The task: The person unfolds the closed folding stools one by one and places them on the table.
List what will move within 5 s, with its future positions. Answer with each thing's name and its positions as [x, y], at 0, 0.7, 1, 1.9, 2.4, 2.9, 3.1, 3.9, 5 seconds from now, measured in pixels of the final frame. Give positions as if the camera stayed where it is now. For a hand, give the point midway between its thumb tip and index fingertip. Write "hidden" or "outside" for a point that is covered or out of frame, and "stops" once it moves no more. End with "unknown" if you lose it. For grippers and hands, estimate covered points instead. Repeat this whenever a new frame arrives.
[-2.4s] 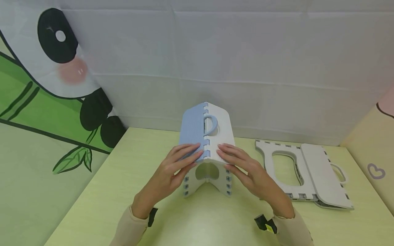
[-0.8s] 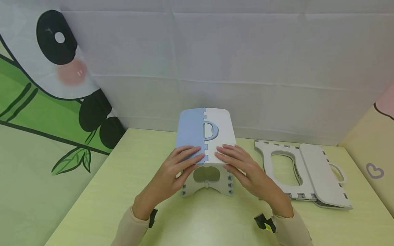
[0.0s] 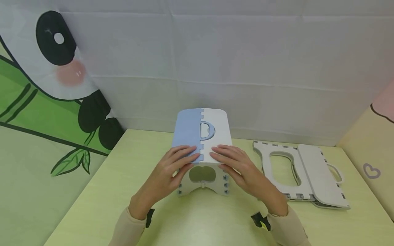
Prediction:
blue and white folding stool: [202, 148] [196, 146] [191, 145] [183, 144] [179, 144] stops
left hand: [190, 161] [183, 159] [178, 157] [170, 155] [166, 154] [166, 154] [166, 154] [174, 154] [201, 165]
right hand: [211, 160] [202, 159] [197, 158] [188, 156] [183, 155] [182, 155] [182, 155] [194, 158] [215, 161]

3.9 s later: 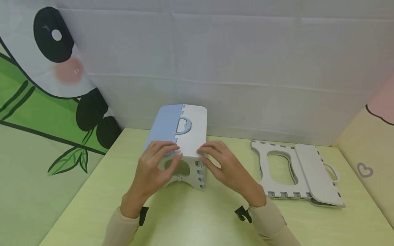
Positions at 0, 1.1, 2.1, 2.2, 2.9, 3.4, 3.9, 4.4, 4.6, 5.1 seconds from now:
left hand: [175, 153] [201, 164] [222, 176] [224, 176] [237, 181] [242, 182] [250, 184] [256, 186] [258, 186] [263, 186]
right hand: [194, 157] [215, 160] [233, 164] [235, 164] [245, 166] [251, 166] [260, 167] [268, 168] [272, 168] [281, 168]

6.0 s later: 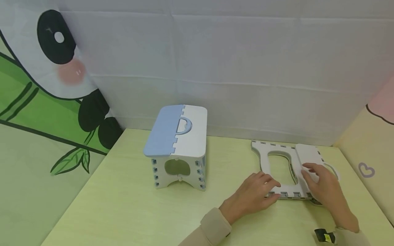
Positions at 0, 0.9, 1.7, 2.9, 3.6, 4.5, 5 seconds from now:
left hand: [273, 190] [282, 193] [287, 194] [286, 193] [279, 189] [278, 189] [276, 190]
right hand: [297, 169] [314, 169] [326, 169] [329, 170] stops

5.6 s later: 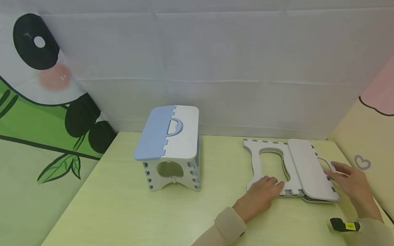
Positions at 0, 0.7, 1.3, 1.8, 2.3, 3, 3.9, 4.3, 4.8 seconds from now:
white and grey folding stool: [292, 168] [291, 167] [292, 166] [293, 165] [295, 163] [297, 162] [301, 160] stops
left hand: [270, 187] [266, 187] [269, 188] [272, 191] [273, 192] [274, 192] stops
right hand: [322, 165] [322, 161] [325, 157] [327, 152] [329, 149] [331, 143] [335, 137] [333, 135] [331, 131]

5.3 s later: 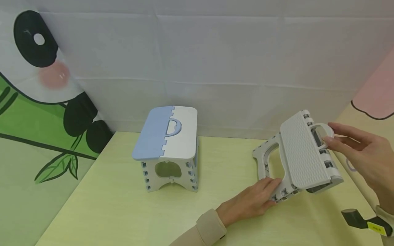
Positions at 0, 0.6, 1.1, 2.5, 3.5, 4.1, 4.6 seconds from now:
right hand: [322, 131] [318, 130] [313, 129] [301, 127] [305, 135] [304, 144] [302, 152]

